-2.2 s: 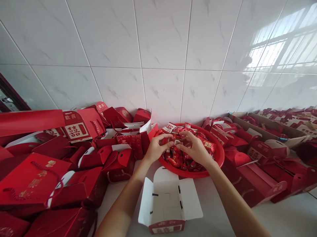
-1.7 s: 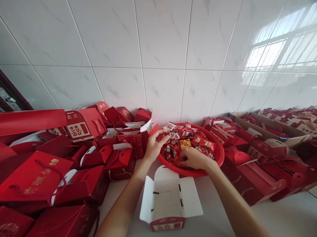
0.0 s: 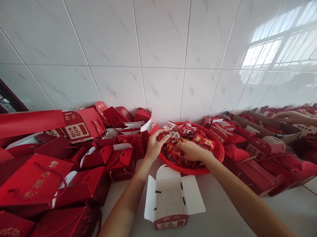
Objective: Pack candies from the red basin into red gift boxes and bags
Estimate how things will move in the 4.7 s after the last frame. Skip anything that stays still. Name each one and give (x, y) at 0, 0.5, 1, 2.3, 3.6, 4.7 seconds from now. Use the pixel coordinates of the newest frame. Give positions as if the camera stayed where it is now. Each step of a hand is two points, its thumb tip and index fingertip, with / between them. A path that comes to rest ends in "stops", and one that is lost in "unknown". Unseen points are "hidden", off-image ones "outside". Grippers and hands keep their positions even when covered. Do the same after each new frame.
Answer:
red candy with round emblem: (161, 137) (161, 137) (161, 137) (161, 136) (164, 136) (158, 170)
red candy with gold print: hidden hidden hidden hidden (194, 137) (177, 190)
left hand: (169, 135)/(168, 132) (170, 135)/(168, 131) (170, 136)/(168, 132) (169, 135)/(167, 132) (172, 138)/(167, 130) (158, 173)/(171, 172)
right hand: (182, 155)/(178, 154) (184, 166)/(175, 160) (180, 159)/(181, 158) (180, 152)/(180, 150) (190, 133)/(192, 129) (176, 182)/(169, 181)

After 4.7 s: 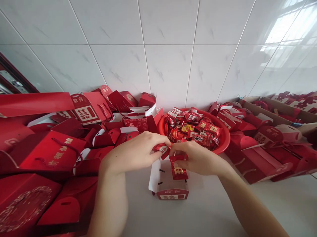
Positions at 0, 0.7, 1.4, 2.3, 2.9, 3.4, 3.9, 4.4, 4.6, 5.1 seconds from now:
red candy with round emblem: (161, 150) (158, 153) (173, 163) (175, 178) (176, 188) stops
red candy with gold print: (179, 169) (180, 177) stops
red snack packet with black character: (201, 139) (201, 139) (201, 139) (201, 139) (201, 139) (197, 140) (188, 144) stops
left hand: (161, 153)/(173, 153) (156, 152)/(167, 152) (162, 158)/(166, 154) (154, 162)/(162, 160) (157, 163)/(165, 161) (157, 164)/(165, 160) (156, 164)/(166, 160) (156, 164)/(166, 159) (161, 162)/(163, 160) (166, 159)/(165, 157)
right hand: (178, 162)/(171, 161) (175, 159)/(171, 161) (183, 164)/(177, 163) (172, 187)/(175, 192) (218, 134)/(214, 131) (206, 143)/(202, 131) (201, 124)/(206, 128) (201, 125)/(203, 126) (199, 133)/(198, 131) (201, 135)/(197, 128)

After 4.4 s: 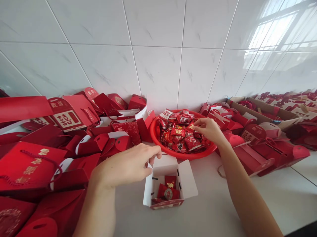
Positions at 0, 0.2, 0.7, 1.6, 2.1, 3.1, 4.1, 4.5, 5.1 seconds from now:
red gift box with cord handles: (166, 188) (165, 188) (165, 188) (165, 188) (165, 188) (170, 196) stops
red snack packet with black character: (180, 146) (180, 146) (180, 146) (180, 146) (180, 146) (180, 146) (178, 147) (192, 141) (178, 143)
left hand: (147, 170)/(157, 163) (151, 168)/(154, 165) (157, 164)/(156, 162) (158, 166)/(162, 157) (158, 165)/(162, 157) (153, 172)/(173, 163) (163, 176)/(172, 160) (167, 149)/(170, 139) (173, 148)/(176, 136)
right hand: (192, 127)/(194, 128) (190, 135)/(190, 133) (192, 136)/(188, 130) (191, 134)/(188, 135) (181, 135)/(179, 129) (193, 136)/(186, 137) (179, 143)/(176, 145) (186, 122)/(190, 132) (185, 138)/(176, 133)

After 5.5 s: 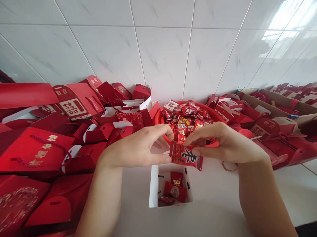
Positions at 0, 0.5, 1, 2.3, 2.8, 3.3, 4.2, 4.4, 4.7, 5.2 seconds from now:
red gift box with cord handles: (171, 186) (171, 184) (168, 174) (164, 173) (161, 170) (159, 176) (158, 181) (158, 177) (157, 174) (158, 173)
red snack packet with black character: (187, 155) (184, 171) (169, 168) (160, 172) (161, 171) hidden hidden hidden hidden hidden
left hand: (174, 159)/(175, 147) (173, 152)/(176, 157) (172, 142)/(176, 145) (167, 145)/(168, 148) (159, 142)/(160, 142) (161, 143)/(163, 146) (153, 169)/(159, 164) (155, 166)/(154, 152) (157, 166)/(150, 143) (158, 162)/(153, 149)
right hand: (191, 151)/(184, 150) (190, 166)/(184, 171) (179, 161)/(172, 170) (172, 180)/(171, 188) (182, 155)/(189, 152) (157, 186)/(157, 171) (166, 181)/(167, 183) (169, 174)/(167, 174) (172, 167)/(172, 159) (169, 166)/(170, 157)

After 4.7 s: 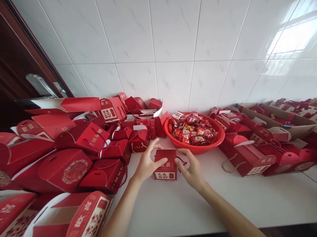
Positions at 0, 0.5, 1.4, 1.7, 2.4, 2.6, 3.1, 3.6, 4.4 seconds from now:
red gift box with cord handles: (165, 165) (166, 165) (171, 166) (171, 164) (186, 167) (192, 170) (204, 174) (304, 196) (271, 154)
left hand: (166, 157)/(160, 140) (166, 154)/(162, 147) (167, 156)/(161, 151) (154, 151)/(149, 147) (187, 172)/(186, 146) (193, 176)/(190, 147) (191, 178)/(195, 157) (188, 184)/(193, 178) (185, 182)/(191, 183)
right hand: (177, 158)/(177, 153) (175, 157)/(176, 153) (177, 160)/(173, 154) (177, 160)/(175, 153) (187, 157)/(181, 148) (192, 160)/(188, 148) (218, 163)/(213, 157) outside (307, 174)/outside

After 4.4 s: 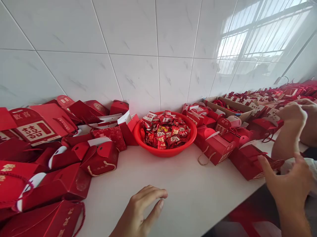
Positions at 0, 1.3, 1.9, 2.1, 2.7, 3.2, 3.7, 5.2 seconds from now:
red gift bag with oval window: (129, 129) (129, 129) (129, 129) (129, 129) (123, 112) (147, 169) (163, 181) (155, 175)
left hand: (164, 201)/(171, 199) (157, 208)/(166, 200) (130, 187)/(136, 177) (120, 138)/(125, 131) (101, 98)/(105, 102) (141, 135)/(142, 137) (154, 159)/(160, 161) (142, 139)/(146, 138)
right hand: (258, 155)/(293, 151) (220, 143)/(220, 136) (158, 190)/(150, 194) (159, 187)/(152, 190) (162, 180)/(154, 182) (167, 164)/(166, 167) (180, 186)/(167, 174) (185, 103)/(181, 103)

